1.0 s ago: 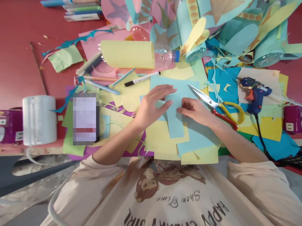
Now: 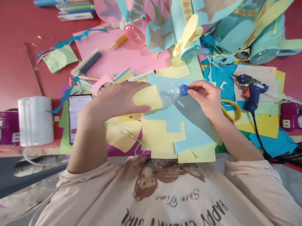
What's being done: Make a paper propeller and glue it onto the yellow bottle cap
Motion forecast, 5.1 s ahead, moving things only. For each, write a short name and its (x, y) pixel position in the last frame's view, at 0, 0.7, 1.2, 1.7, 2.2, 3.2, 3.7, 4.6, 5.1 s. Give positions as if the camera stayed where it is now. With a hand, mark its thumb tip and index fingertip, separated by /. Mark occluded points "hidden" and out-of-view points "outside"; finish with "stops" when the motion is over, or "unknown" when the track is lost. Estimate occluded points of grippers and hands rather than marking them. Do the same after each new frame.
plastic bottle wrapped in yellow paper: (145, 99) (149, 114) (173, 107) (215, 114) (218, 120) (210, 118) (201, 102) (195, 101) (192, 108)
light blue paper strip: (173, 117) (173, 117) (169, 112) (166, 108) (116, 35) (171, 100) (168, 112) (163, 105) (162, 110)
left hand: (149, 105)/(150, 87) (151, 119)/(153, 104) (171, 100)/(172, 93) (169, 94)/(168, 89) (115, 43)/(107, 55) (167, 123)/(164, 120) (166, 108)/(162, 99) (165, 109)/(165, 97) (167, 116)/(167, 101)
right hand: (187, 91)/(188, 89) (197, 82)/(196, 91) (186, 91)/(186, 82) (212, 98)/(207, 88) (211, 105)/(204, 94) (199, 115)/(189, 99) (196, 110)/(186, 94) (186, 113)/(184, 90) (182, 119)/(182, 92)

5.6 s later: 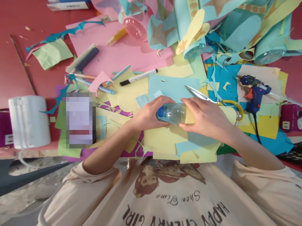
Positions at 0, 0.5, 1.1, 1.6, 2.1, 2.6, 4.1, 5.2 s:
plastic bottle wrapped in yellow paper: (193, 115) (193, 114) (193, 114) (193, 115) (193, 114) (192, 114) (192, 114) (202, 112)
light blue paper strip: (161, 114) (161, 114) (161, 114) (161, 114) (161, 114) (161, 114) (160, 114) (171, 113)
left hand: (171, 124)/(174, 103) (171, 124)/(174, 103) (171, 123)/(174, 104) (172, 123)/(174, 103) (171, 123)/(173, 103) (172, 123)/(173, 104) (170, 124)/(171, 101) (167, 115)/(162, 109)
right hand: (181, 122)/(181, 101) (176, 127)/(180, 101) (176, 123)/(180, 101) (176, 124)/(179, 103) (176, 123)/(178, 99) (174, 124)/(178, 101) (174, 123)/(178, 99) (183, 120)/(190, 101)

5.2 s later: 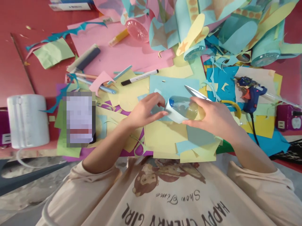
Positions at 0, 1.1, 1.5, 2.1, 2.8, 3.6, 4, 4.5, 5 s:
plastic bottle wrapped in yellow paper: (201, 111) (200, 109) (198, 111) (197, 113) (202, 118) (209, 118) (210, 119) (204, 121) (202, 121)
light blue paper strip: (172, 112) (173, 111) (171, 114) (169, 115) (170, 119) (174, 117) (173, 118) (169, 120) (168, 120)
left hand: (168, 114)/(162, 108) (166, 109)/(161, 113) (165, 108)/(161, 113) (164, 108)/(161, 114) (170, 107)/(168, 107) (171, 109)/(170, 109) (171, 110)/(170, 111) (170, 113)/(173, 110) (171, 111)/(171, 112)
right hand: (183, 119)/(190, 101) (182, 117)/(186, 100) (181, 120)/(185, 103) (179, 121)/(185, 104) (184, 126)/(185, 105) (190, 127)/(191, 105) (189, 129)/(194, 106) (185, 129)/(190, 109) (184, 128)/(188, 109)

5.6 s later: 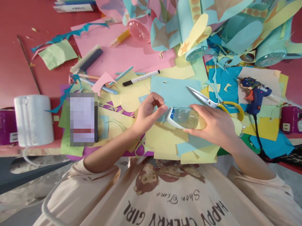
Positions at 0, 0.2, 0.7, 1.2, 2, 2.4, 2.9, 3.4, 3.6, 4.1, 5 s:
plastic bottle wrapped in yellow paper: (202, 121) (202, 121) (199, 120) (198, 120) (200, 122) (199, 121) (200, 122) (201, 122) (200, 121) (200, 122) (206, 72)
light blue paper strip: (168, 117) (168, 117) (169, 117) (168, 116) (170, 117) (170, 117) (169, 119) (167, 121) (166, 121) (168, 121) (163, 101)
left hand: (168, 106)/(164, 108) (170, 108)/(163, 117) (168, 108)/(159, 116) (168, 108)/(159, 116) (170, 108)/(163, 115) (169, 109)/(163, 116) (170, 108)/(162, 117) (171, 107)/(160, 118) (171, 108)/(160, 117) (172, 108)/(162, 118) (154, 91)/(169, 109)
right hand: (184, 127)/(190, 109) (184, 126)/(190, 109) (182, 124)/(188, 107) (181, 124)/(187, 107) (184, 124)/(189, 108) (184, 125)/(189, 108) (183, 126)/(190, 108) (183, 125)/(190, 108) (183, 124)/(189, 108) (183, 125)/(188, 109) (187, 81)/(199, 53)

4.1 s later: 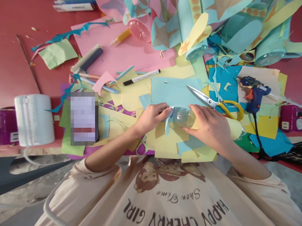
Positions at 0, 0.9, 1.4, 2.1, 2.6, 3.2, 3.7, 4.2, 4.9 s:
plastic bottle wrapped in yellow paper: (201, 121) (206, 71) (210, 77) stops
light blue paper strip: (168, 120) (163, 100) (172, 111) (178, 108) (177, 111) stops
white marker pen: (144, 77) (144, 77) (144, 77) (144, 77) (146, 75) (177, 98) (185, 105) (196, 95) (201, 90)
left hand: (173, 107)/(162, 117) (155, 90)/(169, 108) (171, 105)/(162, 117) (175, 104)/(169, 117) (141, 86)/(140, 75) (161, 99)/(164, 94) (165, 107)/(171, 107) (144, 82)/(146, 85) (165, 105)/(167, 94)
right hand: (184, 124)/(189, 107) (187, 80)/(199, 52) (181, 102)/(176, 90) (189, 98)/(189, 86) (189, 96)/(189, 96) (180, 110)/(176, 101) (183, 105)/(178, 109) (200, 90)/(194, 94) (204, 82)/(200, 90)

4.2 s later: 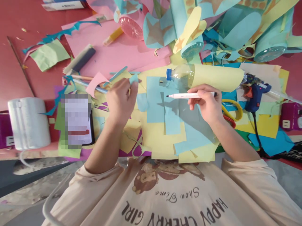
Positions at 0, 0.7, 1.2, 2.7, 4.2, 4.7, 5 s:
light blue paper strip: (172, 112) (172, 112) (173, 106) (173, 109) stops
white marker pen: (191, 95) (196, 90) (202, 86) (187, 105) (189, 103) (192, 103) (194, 104)
left hand: (137, 82)/(141, 86) (160, 106)/(162, 94) (172, 115)/(172, 91) (172, 119)/(171, 93) stops
right hand: (195, 90)/(189, 94) (199, 81)/(196, 90) (198, 82)/(193, 84) (174, 107)/(175, 109) (175, 103)/(178, 106) (178, 103)/(183, 107) (180, 104)/(185, 108)

